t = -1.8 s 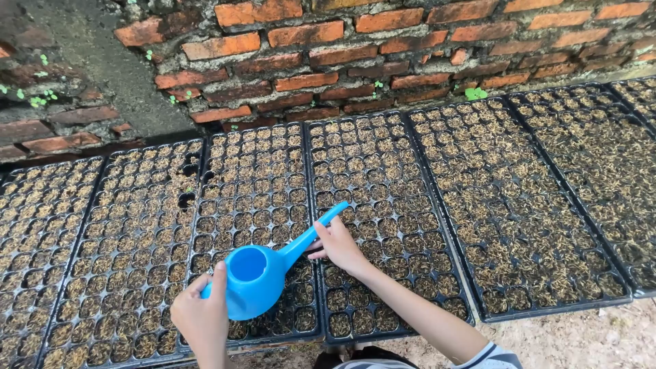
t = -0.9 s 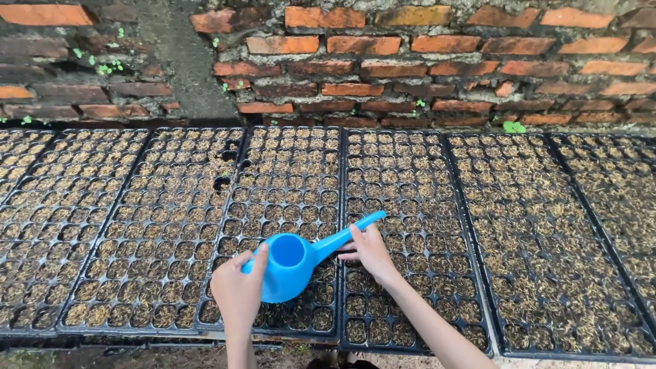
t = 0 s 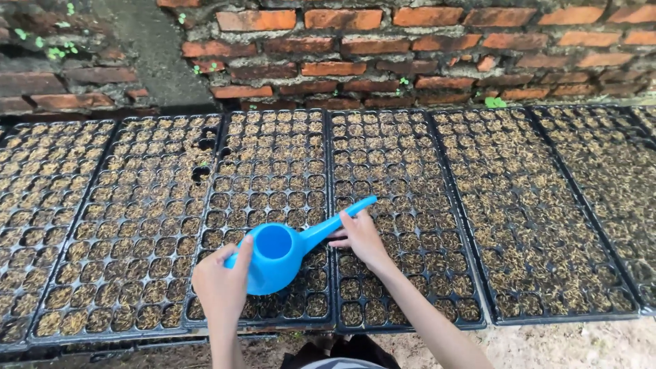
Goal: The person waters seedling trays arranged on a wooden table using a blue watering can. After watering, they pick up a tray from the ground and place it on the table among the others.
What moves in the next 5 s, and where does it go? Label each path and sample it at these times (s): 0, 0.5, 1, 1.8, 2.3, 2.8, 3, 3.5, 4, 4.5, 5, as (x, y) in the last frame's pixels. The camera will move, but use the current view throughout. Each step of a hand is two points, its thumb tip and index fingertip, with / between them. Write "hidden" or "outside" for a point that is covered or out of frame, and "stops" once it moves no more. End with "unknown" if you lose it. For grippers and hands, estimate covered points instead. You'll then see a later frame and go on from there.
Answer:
blue watering can: (276, 257) (272, 261) (273, 262) (252, 269) (249, 272) (250, 272) (260, 268) (324, 249) (350, 247) stops
left hand: (246, 236)/(239, 275) (245, 244)/(234, 282) (245, 244)/(233, 282) (220, 253)/(215, 295) (216, 255)/(212, 296) (217, 256)/(212, 297) (226, 252)/(218, 294) (301, 230)/(283, 262) (334, 224)/(313, 254) (330, 228)/(315, 261) (334, 229)/(317, 260)
right hand: (338, 212)/(338, 218) (335, 215)/(335, 222) (335, 215)/(334, 221) (316, 215)/(315, 219) (312, 218)/(312, 223) (313, 218)/(313, 223) (326, 215)/(325, 219) (397, 213)/(395, 220) (420, 220)/(418, 228) stops

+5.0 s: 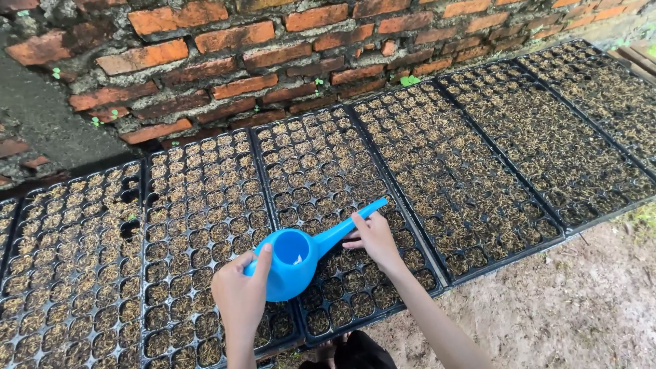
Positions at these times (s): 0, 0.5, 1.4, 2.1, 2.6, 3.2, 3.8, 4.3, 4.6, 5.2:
blue watering can: (292, 262) (291, 262) (283, 268) (272, 273) (269, 273) (252, 283) (252, 281) (246, 283) (235, 289) (228, 295)
left hand: (266, 247)/(257, 283) (266, 246)/(257, 283) (256, 250)/(242, 290) (244, 259)/(234, 297) (238, 259)/(231, 298) (216, 269)/(205, 311) (219, 267)/(211, 308) (208, 270)/(198, 313) (196, 276)/(189, 321) (189, 282)/(185, 326)
right hand: (352, 214)/(354, 223) (350, 214)/(352, 223) (345, 216)/(346, 225) (333, 221)/(334, 228) (331, 220)/(332, 228) (315, 225)/(316, 232) (315, 225)/(317, 232) (310, 225)/(311, 230) (300, 228)/(302, 235) (293, 235)/(294, 239)

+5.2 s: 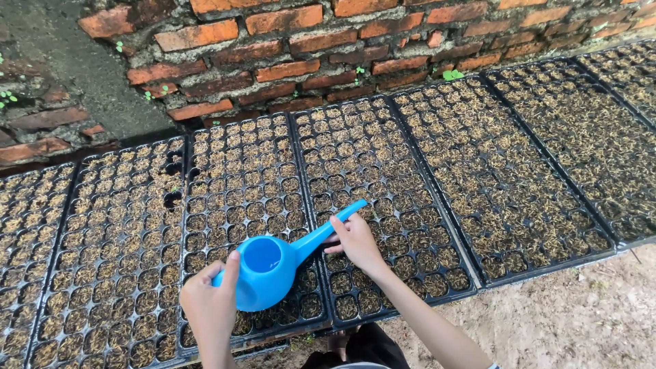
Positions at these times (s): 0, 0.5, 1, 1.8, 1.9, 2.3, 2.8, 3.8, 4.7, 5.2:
blue watering can: (266, 271) (266, 270) (256, 271) (245, 280) (244, 281) (238, 286) (228, 294) (243, 289) (357, 192) (438, 197)
left hand: (234, 253)/(228, 294) (235, 253)/(226, 294) (218, 252)/(212, 295) (206, 261)/(206, 303) (204, 262)/(196, 307) (195, 269)/(193, 314) (183, 278)/(185, 323) (201, 289)/(198, 327) (367, 229)/(381, 232) (451, 243)/(453, 243)
right hand: (330, 220)/(330, 224) (331, 220)/(332, 227) (323, 220)/(323, 226) (310, 227)/(309, 233) (309, 226)/(309, 232) (303, 228)/(304, 231) (293, 233)/(294, 238) (301, 217)/(300, 222) (383, 227)/(373, 218) (448, 222)/(432, 221)

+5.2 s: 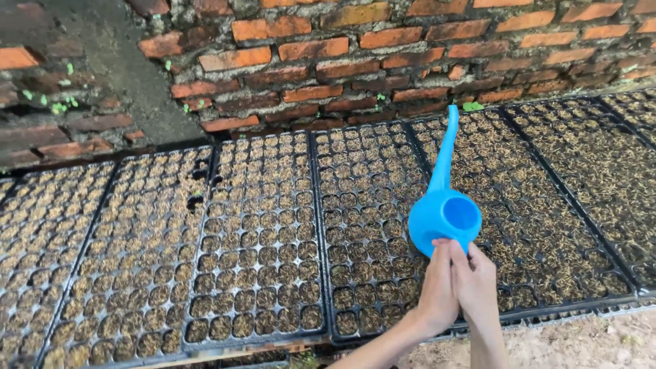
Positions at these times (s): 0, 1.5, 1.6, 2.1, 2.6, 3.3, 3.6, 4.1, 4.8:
blue watering can: (444, 217) (611, 297) (615, 296) (626, 300) (625, 302) (620, 301) (616, 300) (607, 297) (581, 290)
left hand: (453, 262)/(456, 263) (524, 242)/(522, 237) (524, 245)/(505, 229) (532, 253)/(515, 240) (525, 255)/(515, 251) (523, 253)/(511, 244) (515, 256)/(506, 251) (508, 257)/(498, 245) (485, 254)/(475, 249)
right hand: (452, 242)/(437, 240) outside outside outside outside outside outside outside (652, 262)/outside

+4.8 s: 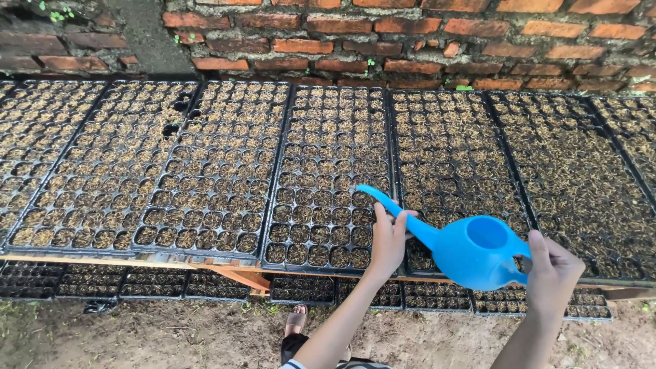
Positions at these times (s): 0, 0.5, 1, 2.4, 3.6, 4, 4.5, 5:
blue watering can: (473, 251) (469, 248) (463, 248) (425, 233) (400, 224) (402, 224) (423, 232) (477, 261)
left hand: (404, 210)/(399, 206) (399, 208)/(395, 204) (392, 212)/(382, 199) (356, 204)/(343, 191) (332, 199)/(327, 189) (334, 200)/(328, 190) (354, 199)/(345, 186) (402, 218)/(396, 201)
right hand: (535, 232)/(535, 274) (527, 231)/(523, 270) (518, 228)/(523, 269) (470, 208)/(478, 246) (439, 197)/(448, 231) (442, 197)/(451, 233) (475, 208)/(483, 247) (556, 243)/(544, 284)

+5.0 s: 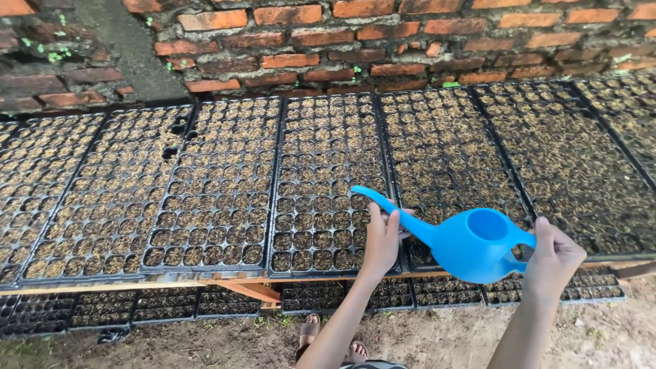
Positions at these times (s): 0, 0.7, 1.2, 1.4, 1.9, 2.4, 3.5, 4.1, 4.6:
blue watering can: (473, 245) (520, 272) (525, 273) (524, 272) (519, 270) (516, 272) stops
left hand: (397, 212)/(390, 197) (438, 229)/(436, 224) (440, 232)/(440, 230) (439, 230)/(438, 225) (436, 227)/(435, 222) (433, 227)/(407, 205) (435, 230)/(433, 223) stops
right hand: (545, 220)/(538, 260) (598, 254)/(575, 280) (603, 254)/(585, 286) (602, 252)/(582, 283) (596, 251)/(587, 291) (590, 254)/(581, 293) stops

